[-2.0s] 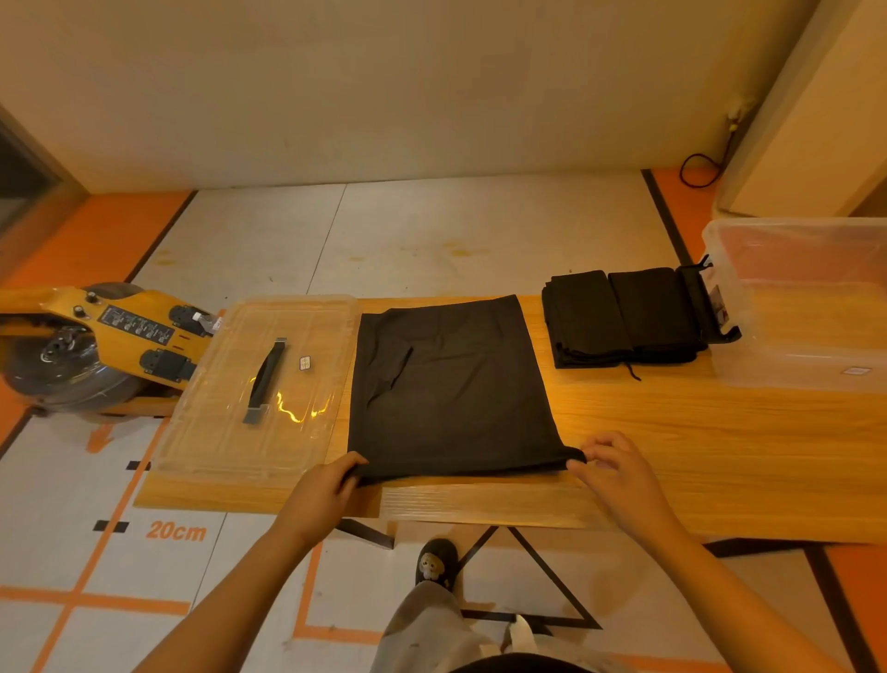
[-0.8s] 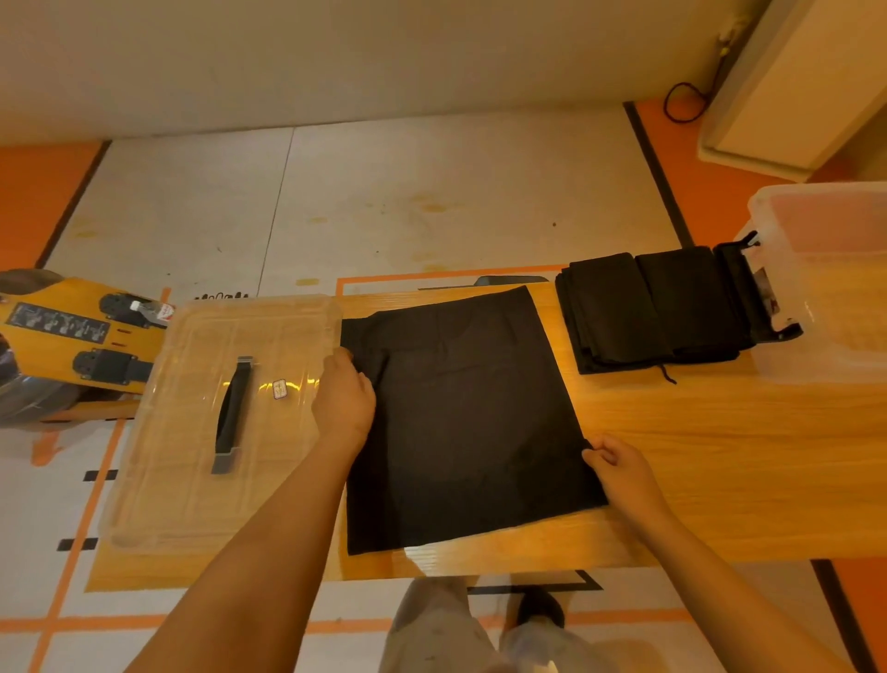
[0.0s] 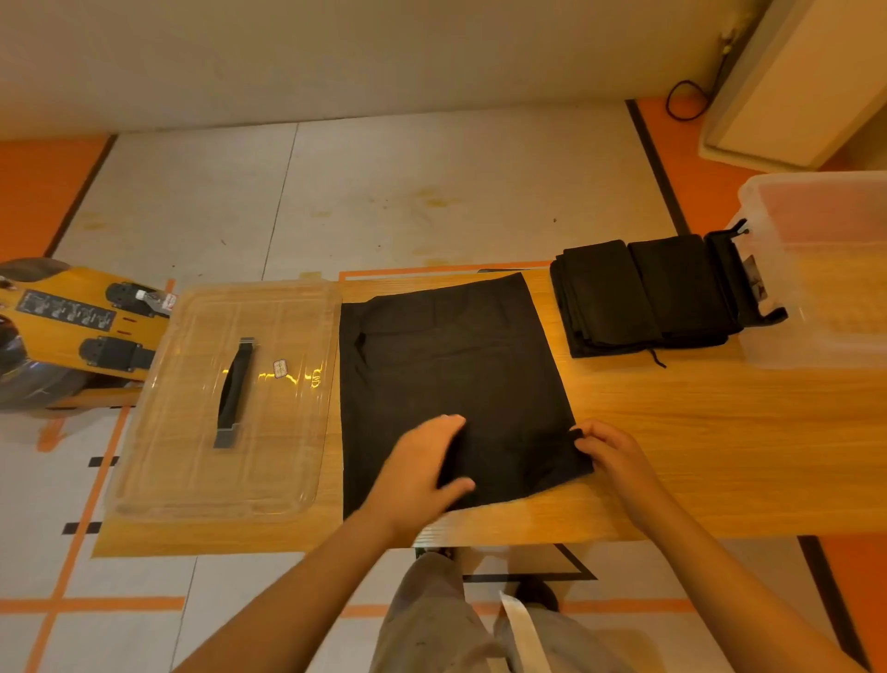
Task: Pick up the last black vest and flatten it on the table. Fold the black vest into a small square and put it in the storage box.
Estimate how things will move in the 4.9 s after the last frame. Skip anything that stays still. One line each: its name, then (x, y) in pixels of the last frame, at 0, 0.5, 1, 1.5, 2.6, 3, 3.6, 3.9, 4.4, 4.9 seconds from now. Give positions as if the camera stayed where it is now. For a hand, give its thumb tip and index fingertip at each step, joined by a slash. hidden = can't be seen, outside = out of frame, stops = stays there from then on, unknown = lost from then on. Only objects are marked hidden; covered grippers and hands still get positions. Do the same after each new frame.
black vest: (452, 391) (460, 407) (466, 425) (475, 443) (445, 351) (458, 352) (452, 375) (465, 386) (461, 392) (459, 390)
left hand: (475, 477)/(463, 410) (492, 516)/(491, 498) (390, 583)/(395, 557) (386, 592)/(391, 568) (359, 321)/(339, 300) (417, 382)/(410, 344) (459, 428)/(441, 389) (448, 416)/(441, 377) (439, 376)/(432, 339) (426, 324)/(411, 294)
right hand: (576, 437)/(563, 445) (603, 485)/(587, 496) (607, 517)/(596, 530) (615, 561)/(592, 559) (516, 303)/(526, 266) (507, 368)/(518, 331) (476, 429)/(480, 395) (459, 411)/(466, 374) (468, 348)/(476, 316) (487, 313)/(505, 282)

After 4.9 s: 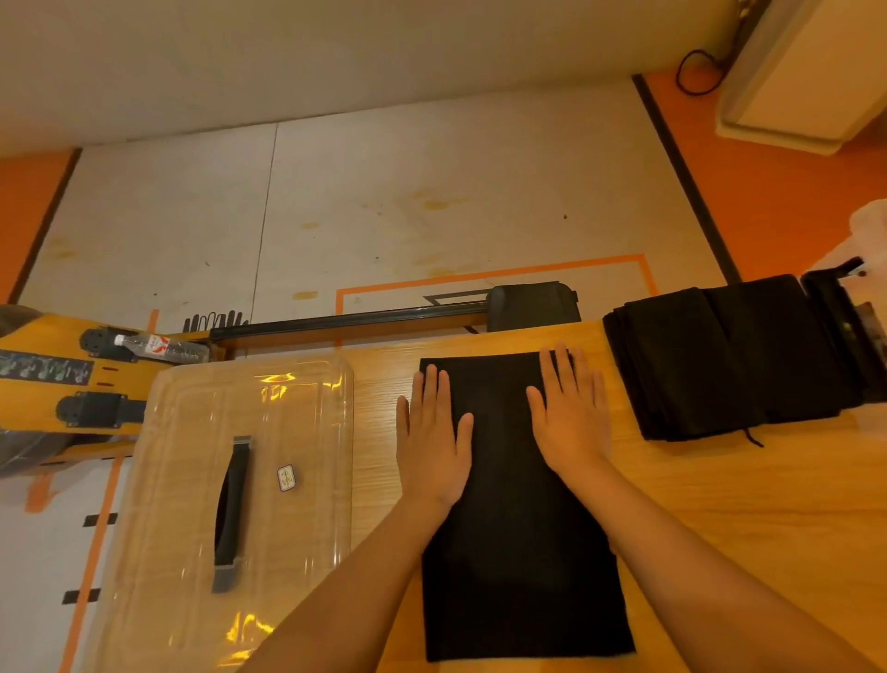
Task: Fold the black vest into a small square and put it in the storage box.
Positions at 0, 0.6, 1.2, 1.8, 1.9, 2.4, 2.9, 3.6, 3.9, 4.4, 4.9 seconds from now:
black vest: (510, 493) (507, 486) (509, 495) (523, 549) (525, 560) (543, 561) (514, 493) (510, 489) (513, 489) (523, 516) (538, 577)
left hand: (463, 411)/(439, 368) (488, 486)/(479, 437) (474, 607)/(466, 544) outside/(512, 646) outside/(508, 659) (472, 592)/(482, 597) (446, 440)/(435, 440) (474, 489)/(452, 433) (484, 532)/(477, 480) (519, 572)/(515, 507) outside/(515, 591)
right hand: (533, 385)/(552, 345) (496, 489)/(493, 444) (545, 575)/(540, 519) outside/(555, 649) outside/(563, 670) (608, 565)/(598, 561) (561, 424)/(568, 404) (531, 472)/(540, 424) (545, 524)/(552, 472) (548, 578)/(542, 516) (549, 662)/(542, 570)

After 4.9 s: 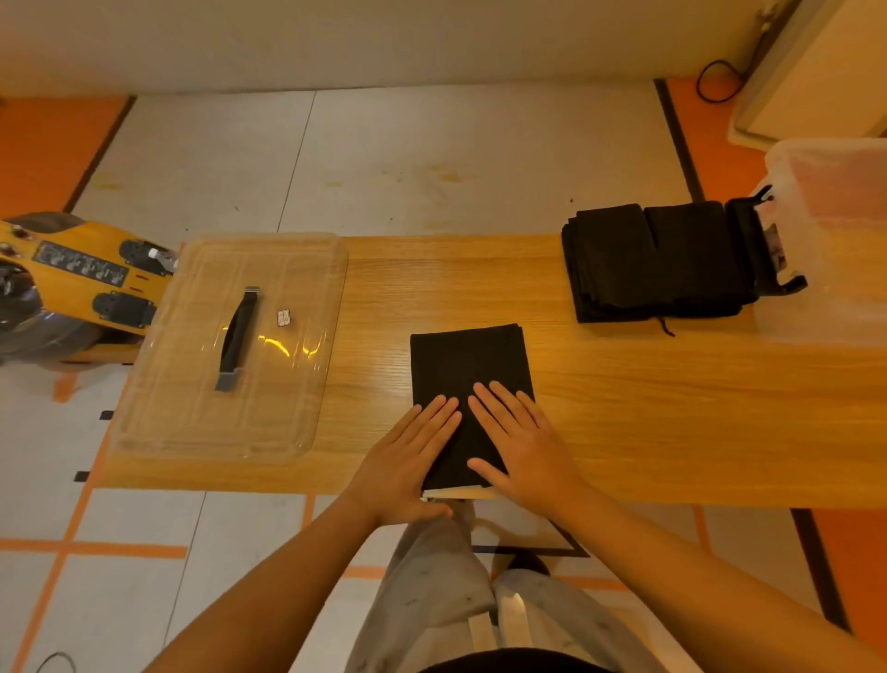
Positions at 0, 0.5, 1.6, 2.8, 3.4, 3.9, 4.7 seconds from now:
black vest: (471, 402) (471, 438) (469, 393) (466, 392) (469, 395) (498, 409) (615, 264)
left hand: (461, 502)/(452, 414) (440, 508)/(452, 453) (421, 371)/(416, 374) (455, 391)/(445, 353) (452, 400)/(441, 357) (484, 412)/(491, 377) (621, 253)/(591, 229)
right hand: (469, 457)/(476, 400) (543, 508)/(489, 460) (506, 363)/(514, 361) (469, 396)/(472, 361) (483, 388)/(493, 333) (513, 394)/(513, 373) (634, 285)/(637, 267)

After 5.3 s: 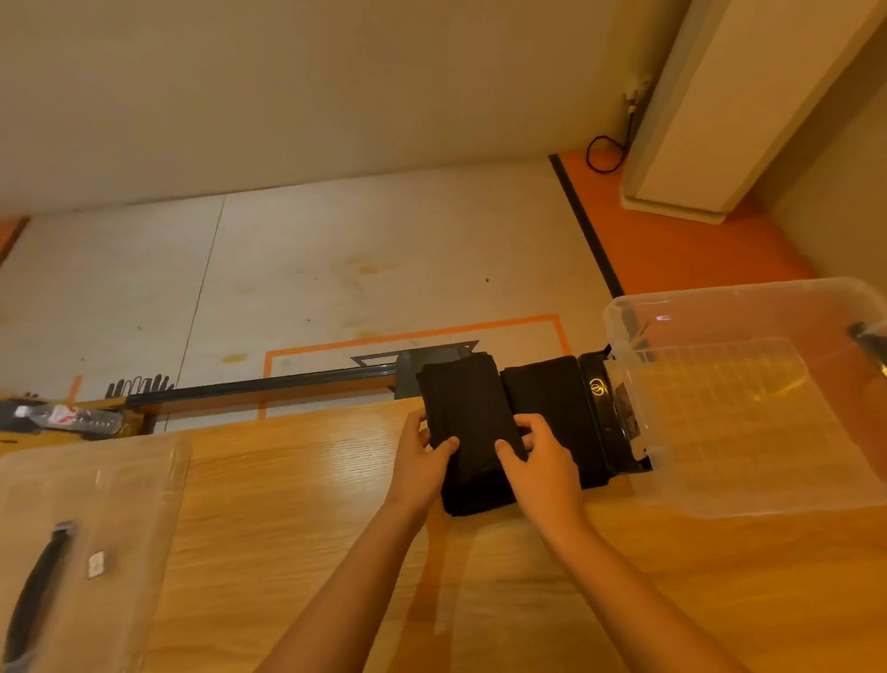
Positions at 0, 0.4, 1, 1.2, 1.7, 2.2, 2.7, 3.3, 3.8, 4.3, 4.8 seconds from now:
black vest: (468, 419) (467, 430) (480, 432) (478, 435) (468, 434) (460, 432) (457, 441) (449, 471) (446, 469) (498, 443) (652, 377)
stack of folded black vests: (473, 451) (473, 451) (473, 451) (480, 449) (470, 448) (463, 447) (458, 454) (449, 477) (446, 475) (497, 449) (651, 387)
left hand: (452, 433)/(439, 406) (459, 425)/(446, 415) (463, 428)/(452, 402) (462, 434)/(447, 410) (465, 434)/(440, 448) (456, 439)/(436, 439) (457, 436)/(436, 414) (446, 454)/(434, 459) (431, 454)/(431, 459) (474, 420)/(454, 383) (641, 353)/(576, 320)
right hand: (499, 437)/(516, 411) (493, 452)/(504, 419) (508, 455)/(520, 424) (510, 458)/(521, 428) (486, 431)/(511, 394) (474, 424)/(497, 401) (463, 436)/(495, 424) (440, 463)/(464, 465) (450, 468)/(458, 442) (505, 434)/(507, 409) (724, 404)/(668, 387)

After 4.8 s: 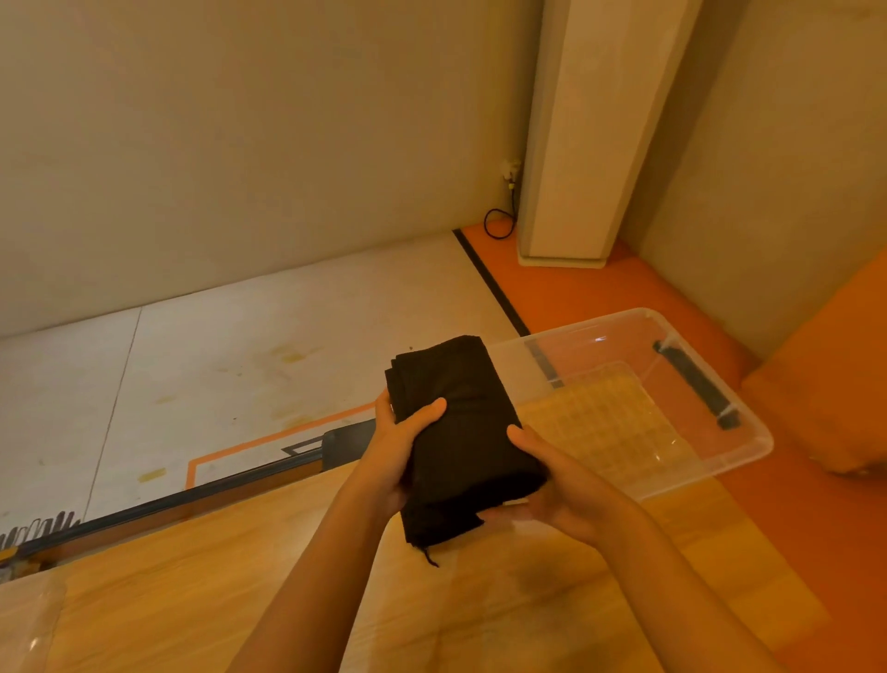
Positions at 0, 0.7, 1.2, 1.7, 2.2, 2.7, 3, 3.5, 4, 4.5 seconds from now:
black vest: (464, 419) (600, 401) (599, 419) (599, 415) (595, 415) (592, 421) (593, 419) (604, 422) (610, 425) (612, 424)
stack of folded black vests: (464, 427) (596, 409) (596, 425) (596, 422) (593, 421) (590, 426) (590, 425) (601, 427) (607, 430) (608, 429)
left hand: (449, 402)/(414, 381) (579, 385)/(524, 378) (584, 406)/(541, 425) (618, 429)/(606, 453) (610, 443)/(593, 456) (608, 455)/(580, 462) (583, 428)/(537, 423) (577, 386)/(544, 377) (600, 391)/(569, 396) (582, 373)/(559, 379)
right hand: (499, 432)/(482, 425) (625, 408)/(615, 409) (623, 427)/(620, 433) (618, 422)/(619, 434) (587, 383)/(583, 414) (575, 381)/(573, 403) (577, 384)/(572, 393) (596, 385)/(580, 382) (600, 392)/(587, 379) (604, 392)/(590, 377)

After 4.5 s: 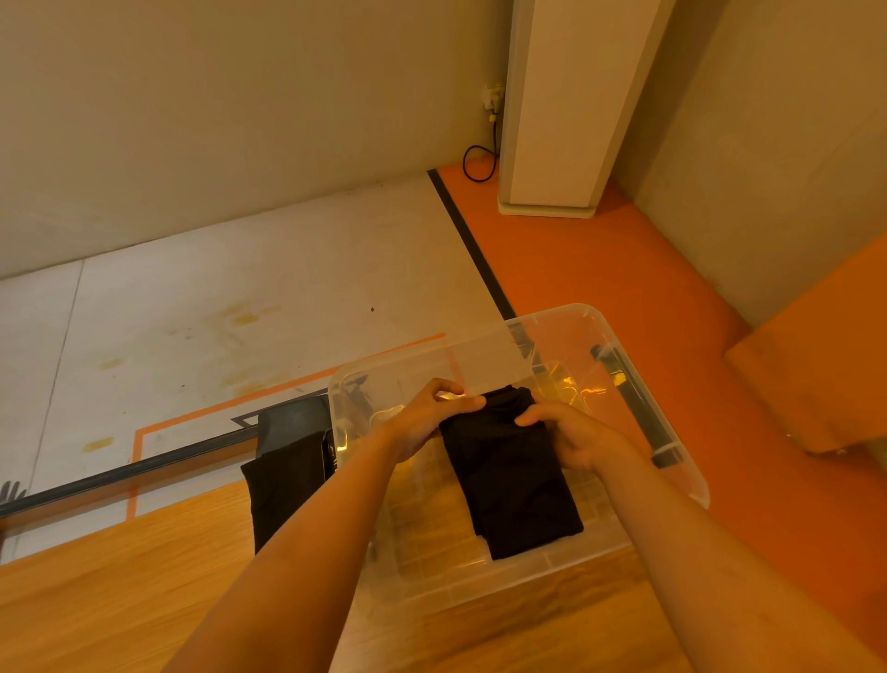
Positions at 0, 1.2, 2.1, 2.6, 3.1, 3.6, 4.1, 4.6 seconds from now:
black vest: (510, 470) (514, 447) (559, 414) stops
stack of folded black vests: (510, 472) (514, 450) (556, 417) stops
stack of folded black vests with a loose cord: (284, 486) (284, 486) (284, 486) (284, 486) (284, 486) (284, 486) (281, 522) (287, 521)
left hand: (486, 398)/(468, 395) (457, 407)/(452, 423) (504, 402)/(490, 385) (529, 381)/(499, 384) (452, 403)/(452, 387) (230, 489)/(210, 452) (260, 518)/(241, 504) (274, 510)/(275, 511)
right hand: (507, 426)/(496, 402) (471, 437)/(492, 391) (539, 389)/(535, 352) (537, 395)/(539, 353) (486, 391)/(495, 351) (246, 471)/(251, 404) (257, 513)/(291, 457) (275, 517)/(301, 464)

